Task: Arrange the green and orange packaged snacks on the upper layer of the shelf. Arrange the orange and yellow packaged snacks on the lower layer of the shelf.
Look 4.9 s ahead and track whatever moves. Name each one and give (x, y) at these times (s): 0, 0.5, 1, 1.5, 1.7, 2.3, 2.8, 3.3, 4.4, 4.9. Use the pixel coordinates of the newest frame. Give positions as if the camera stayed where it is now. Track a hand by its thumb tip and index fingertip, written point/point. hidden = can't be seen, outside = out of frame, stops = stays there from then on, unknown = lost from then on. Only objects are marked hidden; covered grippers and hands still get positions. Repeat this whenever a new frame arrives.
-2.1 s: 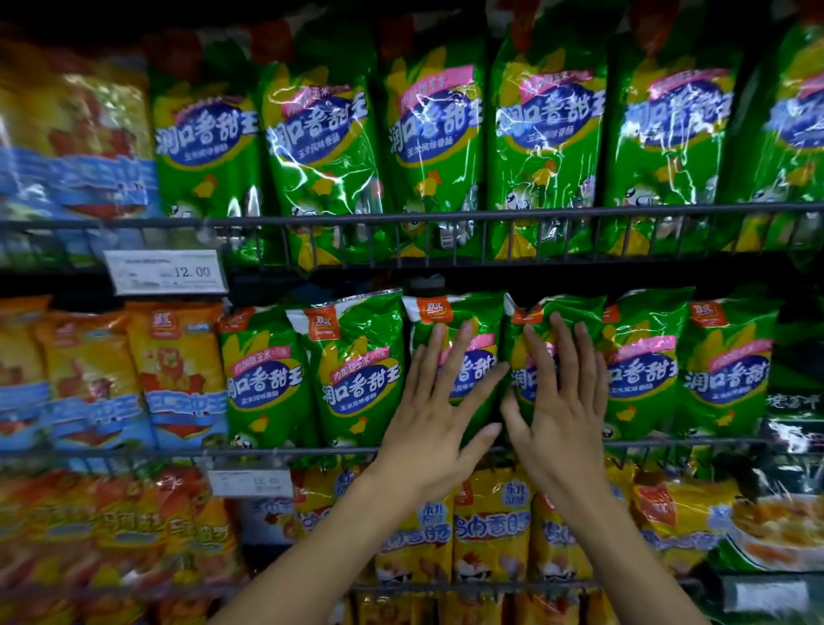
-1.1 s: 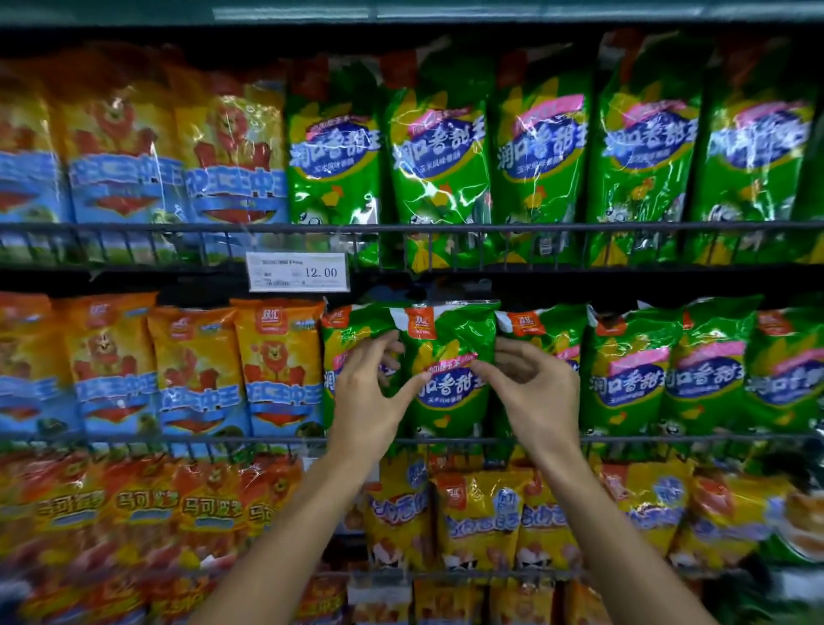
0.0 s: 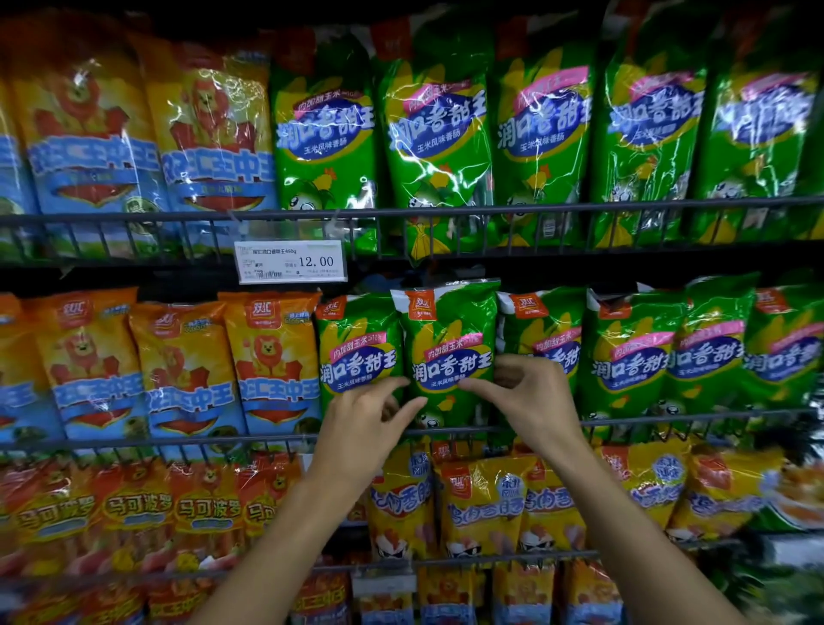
green corn sausage pack with white top edge: (449, 356) (458, 339) (457, 361) stops
left hand: (425, 400)/(410, 374) (444, 393)/(413, 386) (426, 408)/(407, 403) (442, 403)/(437, 351) (444, 385)/(440, 332) (356, 402)/(333, 350) (314, 396)/(325, 365) (335, 406)/(336, 372) (210, 426)/(208, 378) (129, 438)/(138, 390)
right hand: (459, 383)/(480, 390) (475, 358)/(500, 335) (471, 384)/(490, 377) (468, 380)/(481, 326) (453, 374)/(470, 318) (443, 400)/(454, 348) (372, 384)/(405, 363) (393, 396)/(413, 366) (254, 426)/(264, 380) (151, 417)/(232, 363)

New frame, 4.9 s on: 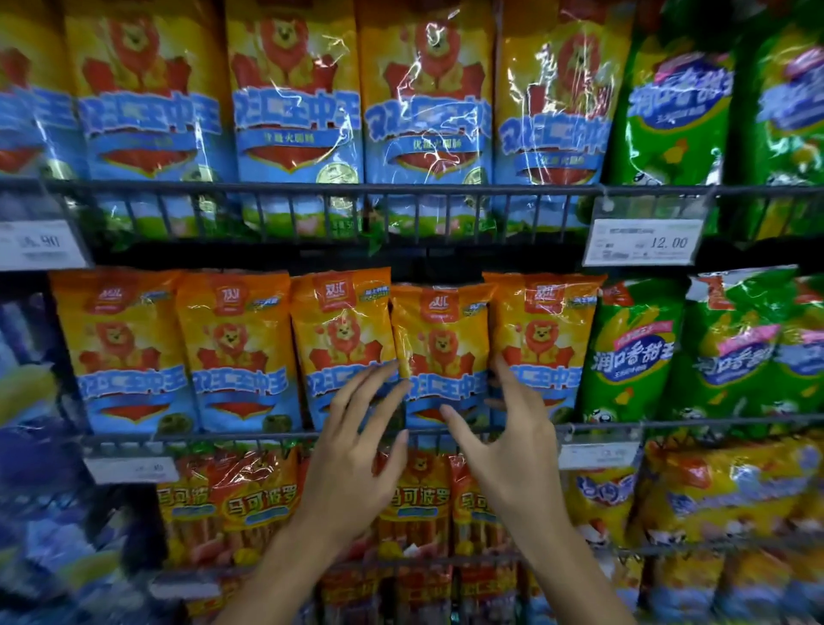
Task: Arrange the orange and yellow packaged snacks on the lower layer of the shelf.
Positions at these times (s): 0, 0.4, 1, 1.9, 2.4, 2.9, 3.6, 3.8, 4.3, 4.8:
left hand: (407, 426)/(405, 377) (398, 413)/(398, 366) (426, 373)/(398, 393) (401, 410)/(388, 354) (309, 401)/(286, 342) (293, 392)/(282, 346) (304, 375)/(289, 327) (303, 376)/(288, 328) (304, 402)/(299, 372) (352, 401)/(330, 329)
right hand: (443, 406)/(498, 350) (453, 382)/(483, 364) (474, 382)/(489, 362) (447, 409)/(464, 353) (332, 393)/(398, 323) (362, 355)/(380, 346) (381, 338)/(394, 339) (380, 336)/(395, 334) (376, 370)/(390, 354) (354, 395)/(363, 338)

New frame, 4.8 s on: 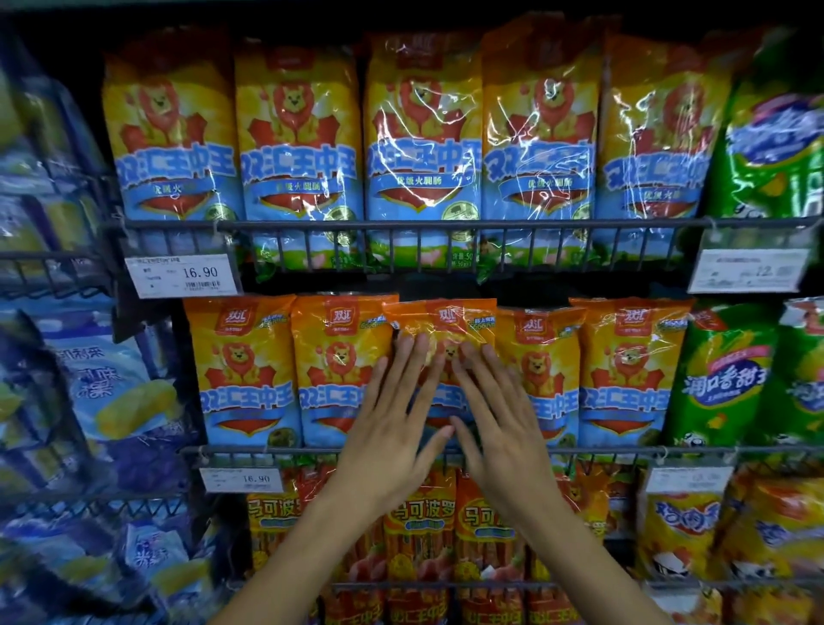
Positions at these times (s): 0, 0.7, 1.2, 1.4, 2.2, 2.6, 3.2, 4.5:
orange Marco Polo sausage pack: (569, 525) (569, 525) (569, 525) (569, 525) (569, 525) (573, 517) (585, 515) (588, 522)
left hand: (453, 419)/(433, 350) (517, 429)/(507, 363) (567, 420)/(562, 361) (573, 426)/(564, 365) (563, 563)/(525, 512) (566, 558)/(532, 514) (590, 569)/(559, 512) (478, 587)/(458, 534)
right hand: (452, 414)/(463, 359) (554, 419)/(582, 362) (623, 421)/(637, 364) (629, 426)/(637, 372) (595, 546)/(597, 509) (586, 535)/(596, 549) (599, 537)/(600, 546) (519, 550)/(536, 517)

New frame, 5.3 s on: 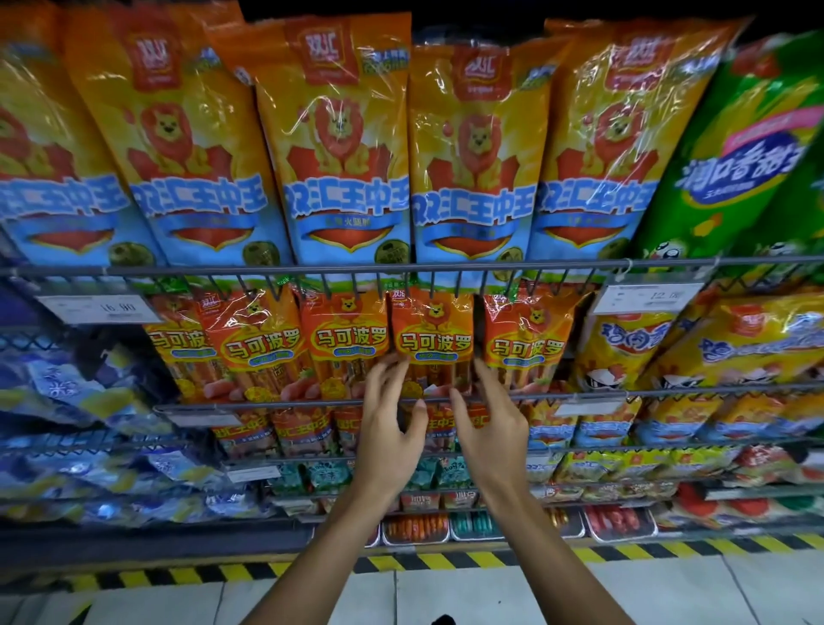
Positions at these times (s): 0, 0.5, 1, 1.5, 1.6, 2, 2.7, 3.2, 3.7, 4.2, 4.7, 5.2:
left hand: (422, 397)/(412, 356) (377, 402)/(372, 360) (326, 403)/(319, 360) (259, 399)/(247, 360) (239, 395)/(213, 357) (237, 359)/(226, 349) (223, 363)/(217, 345) (224, 361)/(214, 350) (291, 399)/(282, 346) (296, 396)/(290, 344) (204, 401)/(177, 351) (218, 415)/(222, 367)
right hand: (453, 391)/(477, 355) (424, 399)/(431, 358) (358, 367)/(388, 342) (321, 369)/(327, 341) (284, 366)/(296, 332) (253, 361)/(299, 318) (278, 352)/(291, 353) (299, 358)/(308, 345) (321, 367)/(322, 325) (328, 371)/(333, 327) (225, 394)/(232, 340) (246, 398)/(258, 355)

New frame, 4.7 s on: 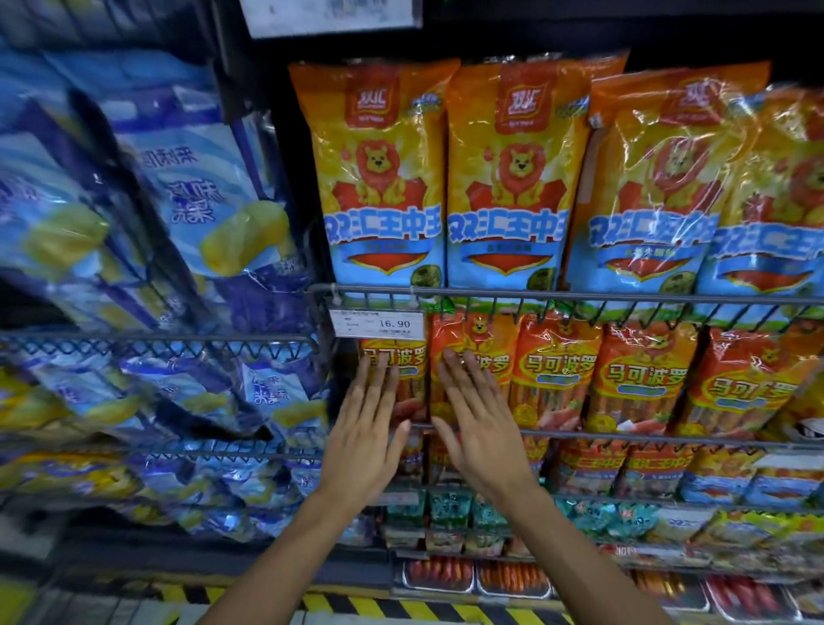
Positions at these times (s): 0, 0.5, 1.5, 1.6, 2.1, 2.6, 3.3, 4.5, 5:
left hand: (408, 419)/(386, 368) (425, 434)/(430, 387) (791, 496)/(797, 457) outside outside/(810, 357) outside outside outside/(822, 393) outside
right hand: (434, 414)/(447, 361) (457, 420)/(466, 377) outside outside outside outside outside outside outside

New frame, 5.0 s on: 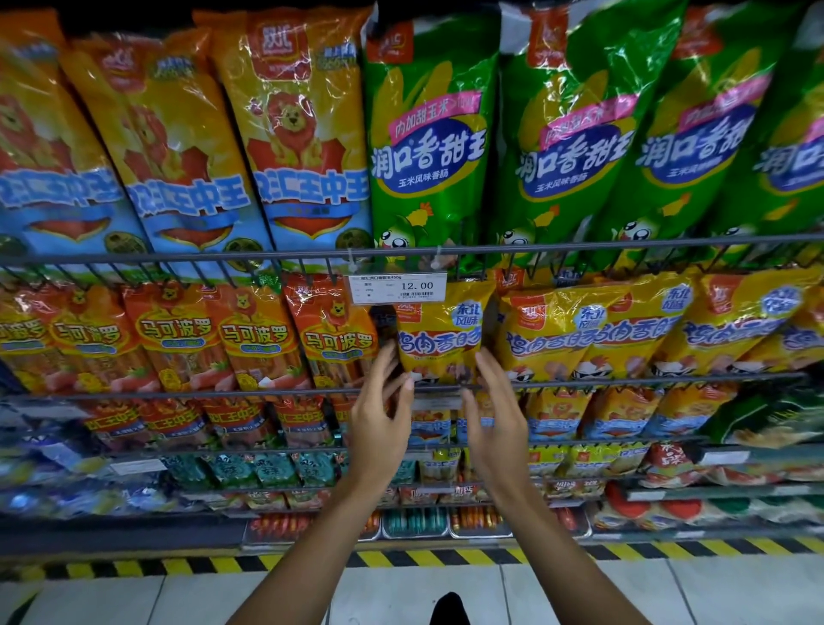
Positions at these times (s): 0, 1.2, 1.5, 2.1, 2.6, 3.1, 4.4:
yellow chicken sausage pack: (550, 335) (550, 335) (544, 330) (537, 325) (553, 333) (552, 325) (613, 336)
left hand: (411, 379)/(392, 339) (469, 388)/(467, 339) (527, 362)/(492, 334) (522, 338)/(484, 335) (561, 380)/(552, 337) (581, 365)/(570, 312) (761, 359)/(784, 303)
right hand: (464, 390)/(479, 351) (548, 384)/(569, 349) (585, 355)/(595, 342) (572, 342)/(574, 357) (614, 364)/(628, 336) (608, 363)/(649, 308) (795, 353)/outside

